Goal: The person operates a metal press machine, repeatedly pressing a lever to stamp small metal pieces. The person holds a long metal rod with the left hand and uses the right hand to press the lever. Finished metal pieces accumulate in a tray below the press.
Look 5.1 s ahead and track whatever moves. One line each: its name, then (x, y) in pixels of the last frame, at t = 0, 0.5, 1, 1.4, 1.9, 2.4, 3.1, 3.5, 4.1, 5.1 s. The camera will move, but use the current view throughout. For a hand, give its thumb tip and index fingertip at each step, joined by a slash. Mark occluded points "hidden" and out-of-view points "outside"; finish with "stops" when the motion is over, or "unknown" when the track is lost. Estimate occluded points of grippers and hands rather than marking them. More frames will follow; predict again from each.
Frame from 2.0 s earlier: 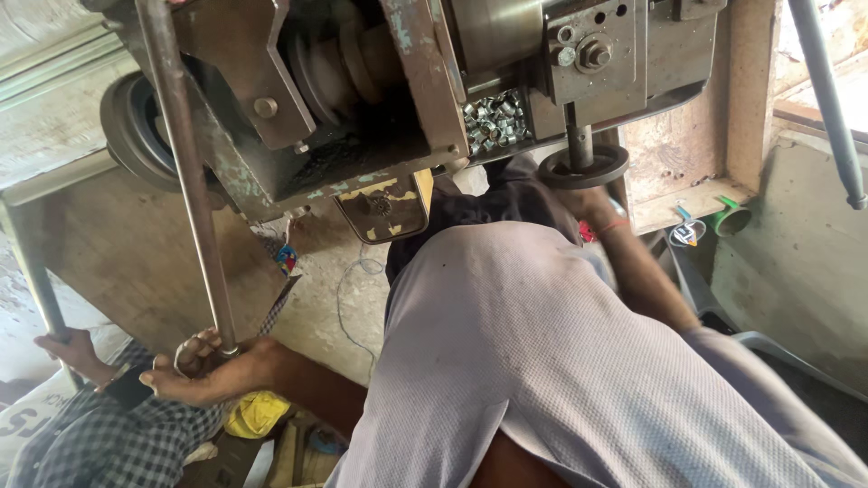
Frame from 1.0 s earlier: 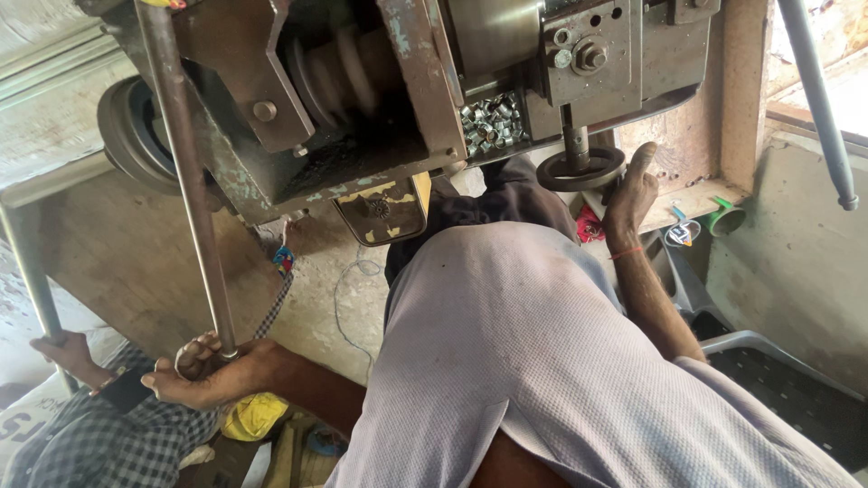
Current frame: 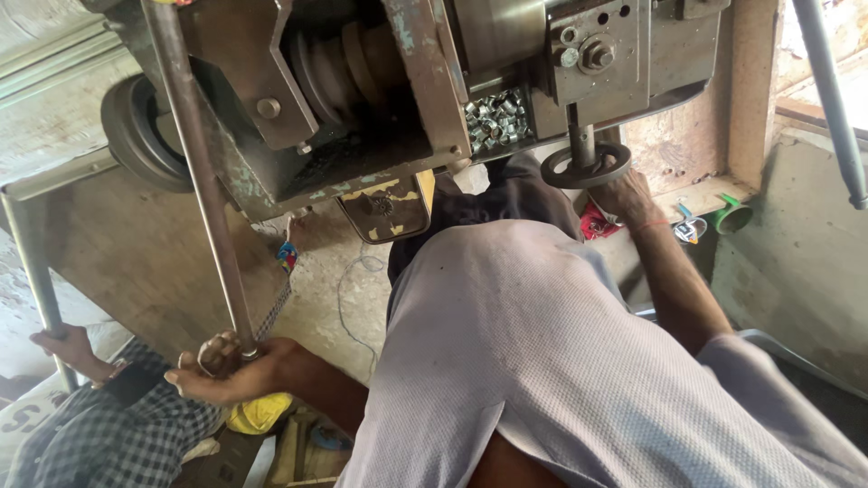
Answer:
left hand: (167, 384)/(183, 356) (151, 382)/(165, 358) (153, 382)/(165, 357) (152, 381)/(171, 355) (154, 379)/(167, 354) (146, 381)/(161, 357) (148, 379)/(161, 357) (156, 382)/(165, 355) (181, 386)/(141, 371) (174, 382)/(154, 359)
right hand: (575, 172)/(574, 167) (583, 179)/(578, 164) (656, 151)/(610, 179) (619, 166)/(595, 191) (576, 196)/(571, 197) (552, 193)/(553, 185) (651, 160)/(608, 161) (661, 157)/(622, 193) (571, 206)/(560, 214) (588, 179)/(572, 198)

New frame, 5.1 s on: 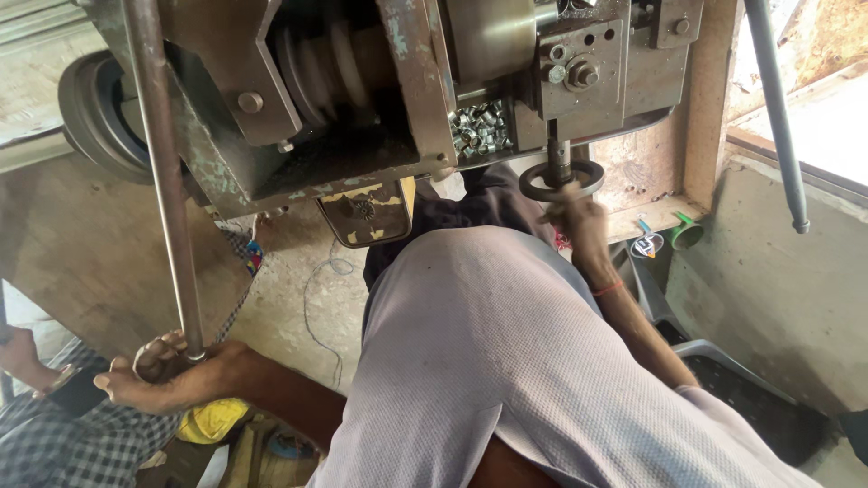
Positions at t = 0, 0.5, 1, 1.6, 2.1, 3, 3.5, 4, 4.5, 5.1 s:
left hand: (130, 387)/(106, 362) (104, 395)/(114, 357) (142, 362)/(92, 378) (124, 398)/(114, 365) (105, 385)/(125, 355) (106, 384)/(125, 356) (121, 390)/(126, 361) (119, 393)/(129, 365) (110, 387)/(125, 361) (110, 389)/(127, 358)
right hand: (563, 187)/(547, 204) (632, 161)/(586, 188) (561, 178)/(560, 170) (531, 197)/(533, 198) (533, 201)/(529, 208) (525, 196)/(526, 195) (546, 194)/(539, 188) (514, 201)/(520, 205) (530, 198)/(530, 192) (632, 162)/(583, 176)

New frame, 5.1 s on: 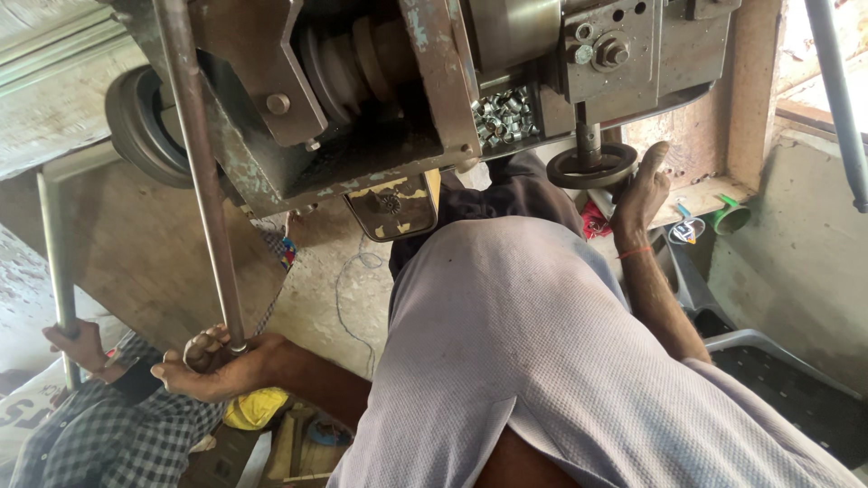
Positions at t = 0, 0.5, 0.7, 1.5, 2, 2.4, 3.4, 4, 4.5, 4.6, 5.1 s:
long steel lever rod: (203, 179) (200, 181) (202, 179) (218, 181) (205, 180) (206, 181) (204, 181) (222, 184) (225, 182) (225, 179) (214, 178)
left hand: (157, 377)/(172, 349) (159, 375)/(172, 350) (161, 379)/(166, 346) (186, 379)/(205, 349) (160, 385)/(168, 359) (161, 381)/(174, 353) (163, 378)/(174, 350) (199, 385)/(218, 350) (201, 381)/(216, 350) (201, 381)/(214, 349) (171, 384)/(188, 353)
right hand: (669, 147)/(614, 164) (577, 168)/(577, 169) (607, 185)/(594, 177) (572, 187)/(563, 168) (603, 175)/(599, 163) (621, 166)/(594, 183) (573, 168)/(571, 166) (594, 174)/(592, 155) (548, 186)/(549, 177) (563, 182)/(559, 172) (596, 197)/(591, 182)

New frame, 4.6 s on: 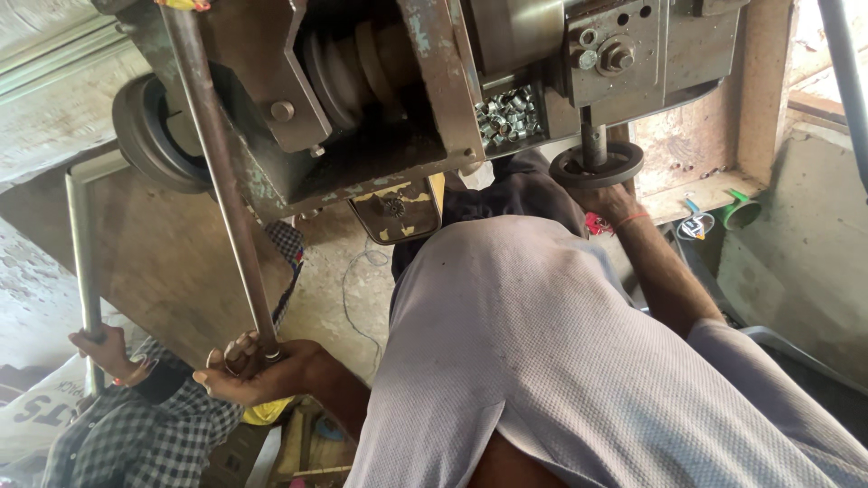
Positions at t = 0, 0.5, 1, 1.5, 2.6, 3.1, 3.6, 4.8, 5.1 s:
long steel lever rod: (225, 184) (214, 183) (214, 184) (215, 184) (210, 182) (271, 189) (221, 180) stops
left hand: (204, 384)/(217, 352) (175, 388)/(191, 356) (177, 386)/(193, 355) (177, 386)/(193, 358) (176, 375)/(190, 350) (299, 358)/(273, 347) (204, 388)/(183, 364) (177, 372)/(170, 355) (180, 372)/(170, 354)
right hand: (565, 181)/(561, 171) (598, 196)/(593, 181) (605, 174)/(585, 193) (676, 155)/(622, 178) (587, 171)/(597, 159) (596, 175)/(598, 156) (542, 185)/(544, 182) (663, 154)/(614, 173) (672, 150)/(629, 186)

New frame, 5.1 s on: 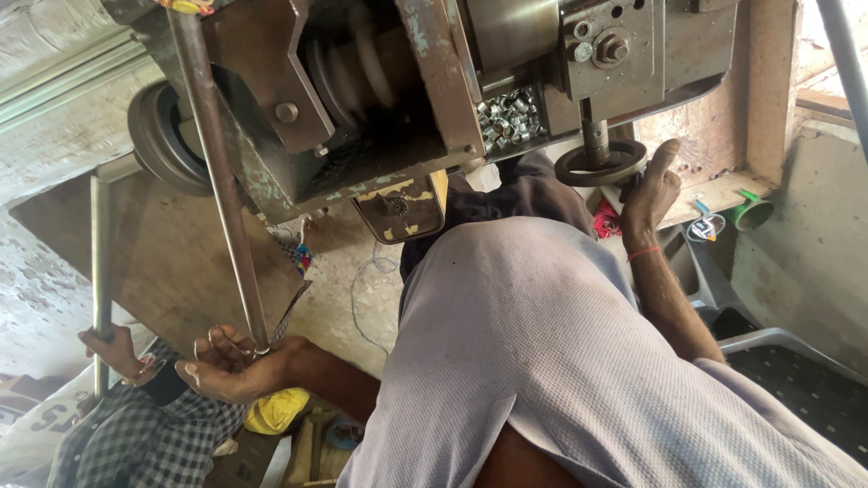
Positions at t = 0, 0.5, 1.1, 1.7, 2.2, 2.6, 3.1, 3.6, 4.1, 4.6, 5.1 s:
long steel lever rod: (224, 186) (224, 186) (256, 188) (225, 195) (222, 192) (224, 191) (222, 189) (220, 186) (231, 187) (219, 191) (219, 193)
left hand: (189, 371)/(180, 354) (190, 371)/(178, 348) (259, 379)/(227, 363) (187, 395)/(177, 369) (186, 385)/(176, 363) (189, 383)/(176, 361) (189, 378)/(175, 360) (195, 377)/(174, 355) (218, 371)/(208, 345) (183, 381)/(177, 358) (186, 375)/(180, 354)
right hand: (675, 148)/(634, 186) (558, 182)/(550, 182) (583, 173)/(576, 168) (613, 178)/(607, 169) (649, 158)/(609, 170) (676, 151)/(637, 194) (626, 162)/(600, 192) (580, 200)/(579, 201) (580, 173)/(585, 161) (599, 176)/(599, 160) (655, 155)/(613, 159)

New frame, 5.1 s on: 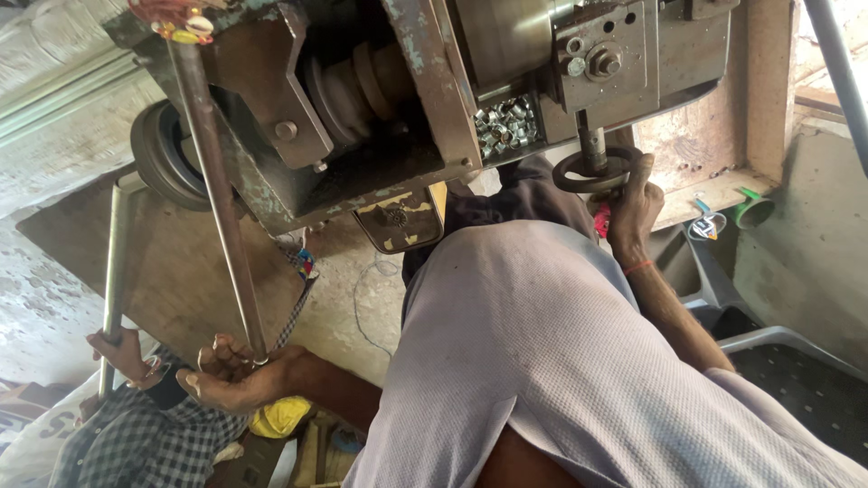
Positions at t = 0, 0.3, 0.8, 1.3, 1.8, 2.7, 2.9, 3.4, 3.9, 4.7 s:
long steel lever rod: (221, 202) (222, 201) (220, 202) (213, 197) (238, 195) (219, 201) (222, 198) (221, 199) (218, 198) (212, 193)
left hand: (191, 382)/(185, 361) (195, 383)/(188, 363) (194, 381)/(188, 363) (188, 390)/(177, 362) (223, 403)/(222, 356) (185, 389)/(179, 359) (184, 389)/(181, 358) (186, 386)/(180, 358) (183, 385)/(181, 356) (180, 380)/(180, 356)
right hand: (652, 157)/(611, 162) (666, 154)/(619, 182) (672, 145)/(640, 191) (587, 171)/(582, 171) (590, 180)/(583, 170) (619, 167)/(594, 190) (657, 151)/(616, 151) (674, 148)/(633, 192) (677, 144)/(642, 189) (588, 166)/(583, 167)

